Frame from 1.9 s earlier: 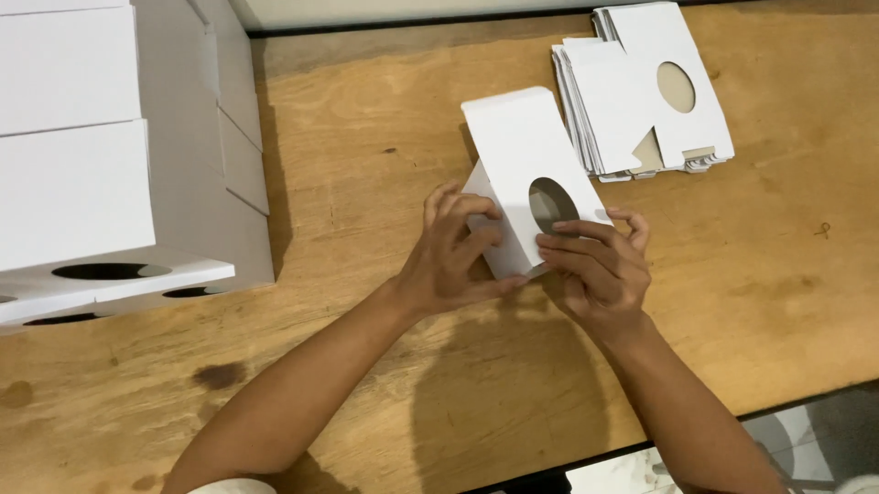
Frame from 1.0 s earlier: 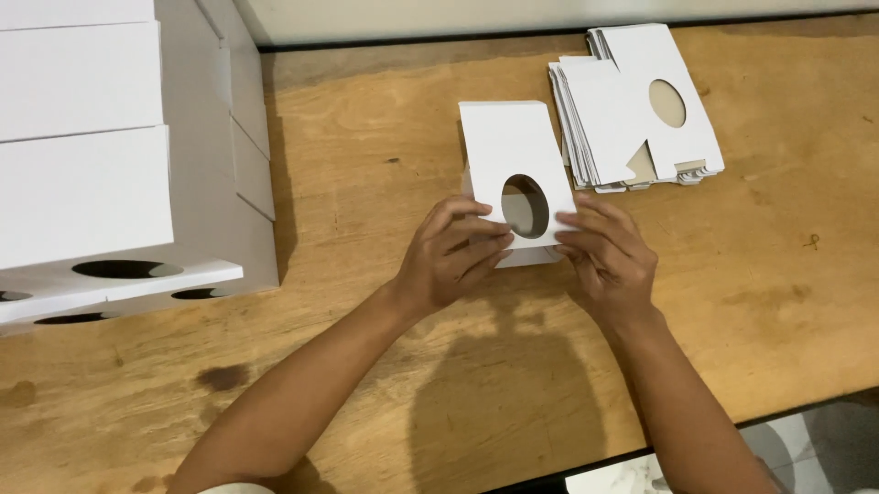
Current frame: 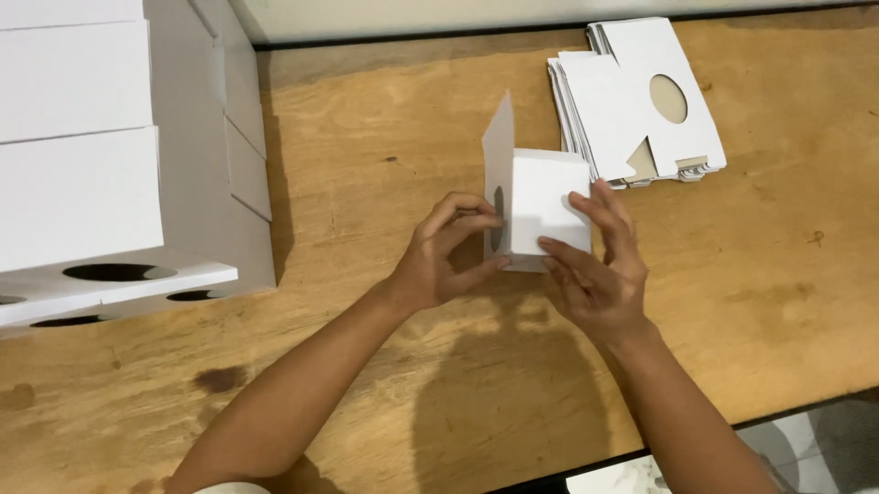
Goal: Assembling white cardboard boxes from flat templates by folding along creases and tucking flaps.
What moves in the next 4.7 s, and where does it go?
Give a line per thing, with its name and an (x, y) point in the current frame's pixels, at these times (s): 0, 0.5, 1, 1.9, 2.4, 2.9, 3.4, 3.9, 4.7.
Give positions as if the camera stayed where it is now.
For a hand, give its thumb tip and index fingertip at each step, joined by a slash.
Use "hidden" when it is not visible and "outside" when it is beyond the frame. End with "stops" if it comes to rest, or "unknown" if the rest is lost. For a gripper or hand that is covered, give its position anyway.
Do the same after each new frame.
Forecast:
white cardboard box with oval window: (538, 206) (527, 204) (546, 205) (519, 213) (520, 196) (525, 195) (517, 210) (513, 221) (516, 219)
left hand: (509, 262)/(506, 222) (514, 263)/(516, 223) (515, 268)/(490, 237) (507, 260)/(497, 223) (483, 238)/(466, 185) (503, 255)/(506, 220) (483, 235)/(471, 235) (530, 287)/(505, 280) (523, 293)/(526, 268)
right hand: (548, 251)/(543, 244) (540, 256)/(553, 223) (554, 250)/(557, 230) (535, 252)/(542, 246) (565, 244)/(572, 219) (541, 258)/(551, 224) (539, 270)/(538, 246) (569, 249)/(544, 256) (546, 263)/(526, 275)

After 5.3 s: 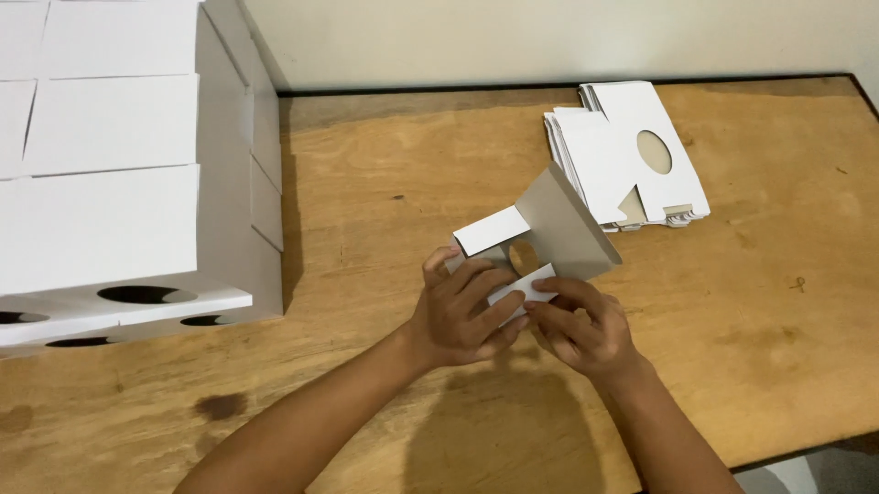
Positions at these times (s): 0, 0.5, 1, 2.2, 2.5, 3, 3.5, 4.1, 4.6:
left hand: (523, 316)/(524, 297) (489, 294)/(488, 265) (490, 297)/(503, 258) (490, 284)/(495, 249) (486, 278)/(499, 248) (481, 277)/(498, 257) (476, 264)/(476, 218) (478, 292)/(498, 225) (508, 302)/(510, 268)
right hand: (546, 299)/(525, 305) (529, 320)/(518, 297) (511, 355)/(504, 285) (535, 317)/(520, 291) (563, 338)/(573, 299) (563, 289)/(606, 241) (561, 287)/(600, 239) (536, 345)/(547, 272) (533, 306)/(530, 281)

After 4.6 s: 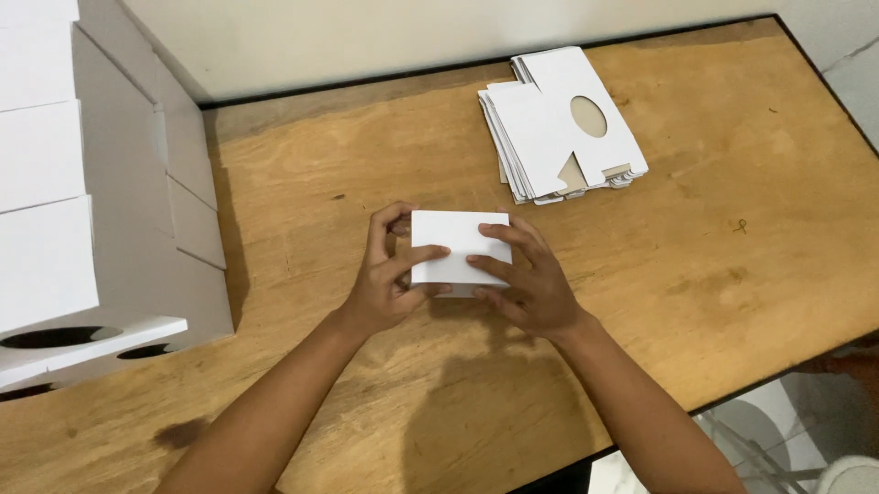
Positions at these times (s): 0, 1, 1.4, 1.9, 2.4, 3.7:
white cardboard box with oval window: (460, 251) (465, 252) (461, 256) (455, 256) (460, 258) (444, 231)
left hand: (451, 286)/(446, 252) (439, 300)/(441, 244) (448, 286)/(432, 231) (454, 287)/(430, 224) (446, 282)/(448, 236) (451, 270)/(439, 229)
right hand: (474, 286)/(467, 263) (484, 281)/(474, 276) (478, 284)/(471, 277) (475, 293)/(460, 282) (470, 302)/(459, 285) (469, 302)/(475, 243)

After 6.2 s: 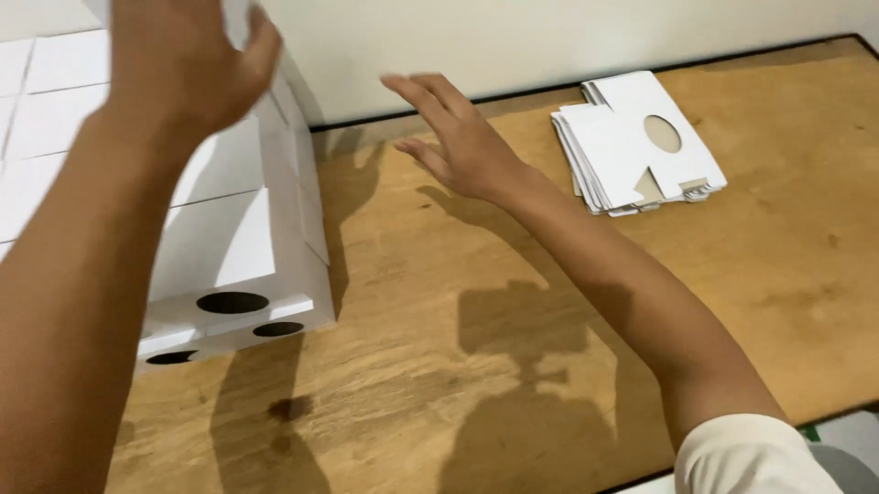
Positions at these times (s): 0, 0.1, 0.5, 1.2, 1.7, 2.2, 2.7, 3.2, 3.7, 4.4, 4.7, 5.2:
white cardboard box template with oval window: (643, 141) (643, 141) (643, 141) (597, 153) (573, 163) (550, 142) (563, 221) (498, 267) (500, 263) (531, 236) (533, 230) (535, 228)
right hand: (396, 142)/(386, 80) (480, 166)/(478, 135) (615, 211)/(617, 185) (587, 239)/(585, 216) (637, 208)/(636, 199) (646, 198)/(659, 169) (658, 231)/(599, 203) (554, 262)/(564, 221) (574, 315)/(568, 224) (607, 252)/(587, 205) (576, 300)/(595, 206) (556, 323)/(605, 205)

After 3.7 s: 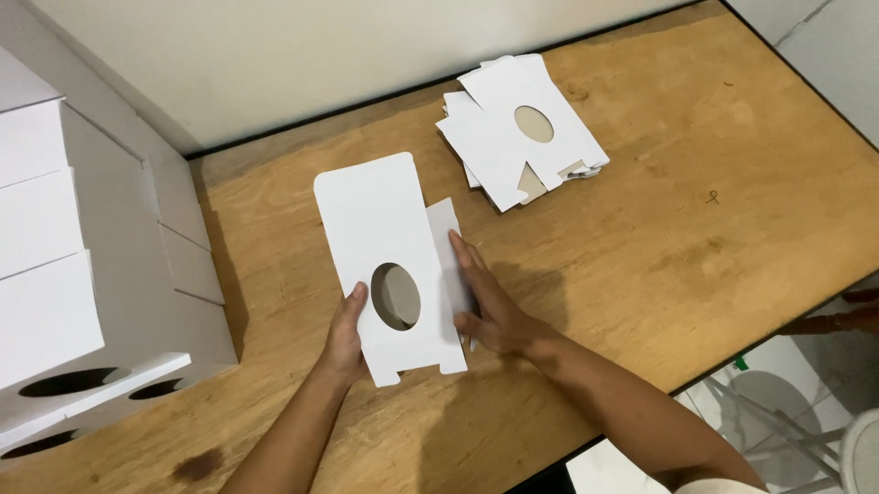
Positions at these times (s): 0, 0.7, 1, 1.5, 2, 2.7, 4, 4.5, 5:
white cardboard box template with oval window: (398, 274) (423, 243) (422, 236) (425, 234) (422, 229) (418, 221) (418, 216) (411, 220) (409, 217)
left hand: (363, 275)/(394, 263) (428, 339)/(361, 236) (394, 296)/(372, 239) (407, 338)/(375, 240) (378, 314)/(367, 236) (399, 307)/(365, 233) (374, 290)/(367, 244) (347, 280)/(361, 242) (396, 301)/(367, 248)
right hand: (456, 324)/(449, 228) (480, 254)/(469, 204) (458, 308)/(474, 206) (449, 331)/(484, 203) (453, 320)/(475, 209) (475, 275)/(461, 224) (487, 267)/(461, 249) (479, 284)/(449, 249) (457, 277)/(452, 243)

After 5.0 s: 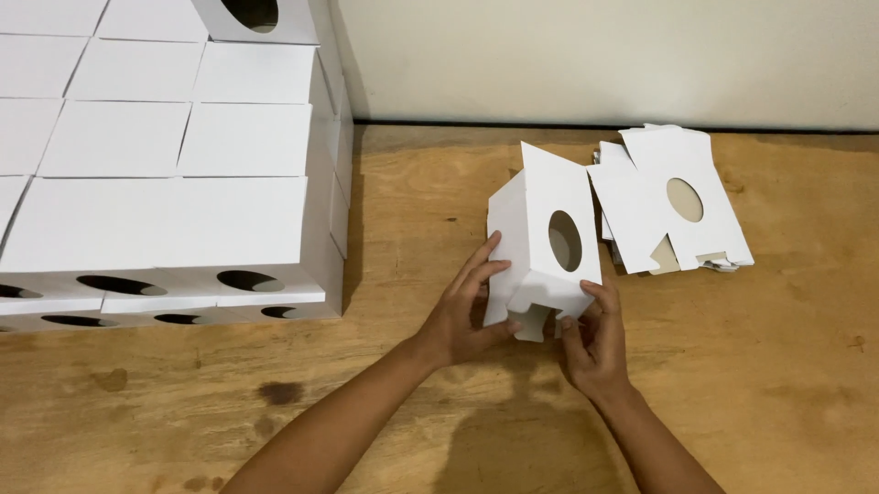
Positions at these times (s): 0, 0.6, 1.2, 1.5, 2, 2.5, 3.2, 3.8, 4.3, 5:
white cardboard box template with oval window: (544, 247) (587, 285) (575, 283) (561, 281) (557, 275) (539, 292) (532, 268) (534, 269) (550, 263) (534, 248)
left hand: (520, 322)/(510, 262) (549, 388)/(545, 326) (530, 341)/(530, 278) (531, 328)/(512, 280) (522, 307)/(508, 277) (518, 314)/(483, 278) (488, 278)/(474, 260) (535, 342)/(491, 277) (556, 351)/(550, 315) (507, 312)/(491, 264)
right hand: (569, 320)/(580, 287) (561, 323)/(589, 288) (559, 333)/(548, 303) (553, 342)/(546, 310) (550, 332)/(534, 313) (511, 339)/(516, 330) (561, 346)/(577, 325) (565, 321)/(585, 292) (594, 294)/(610, 289) (542, 360)/(568, 291)

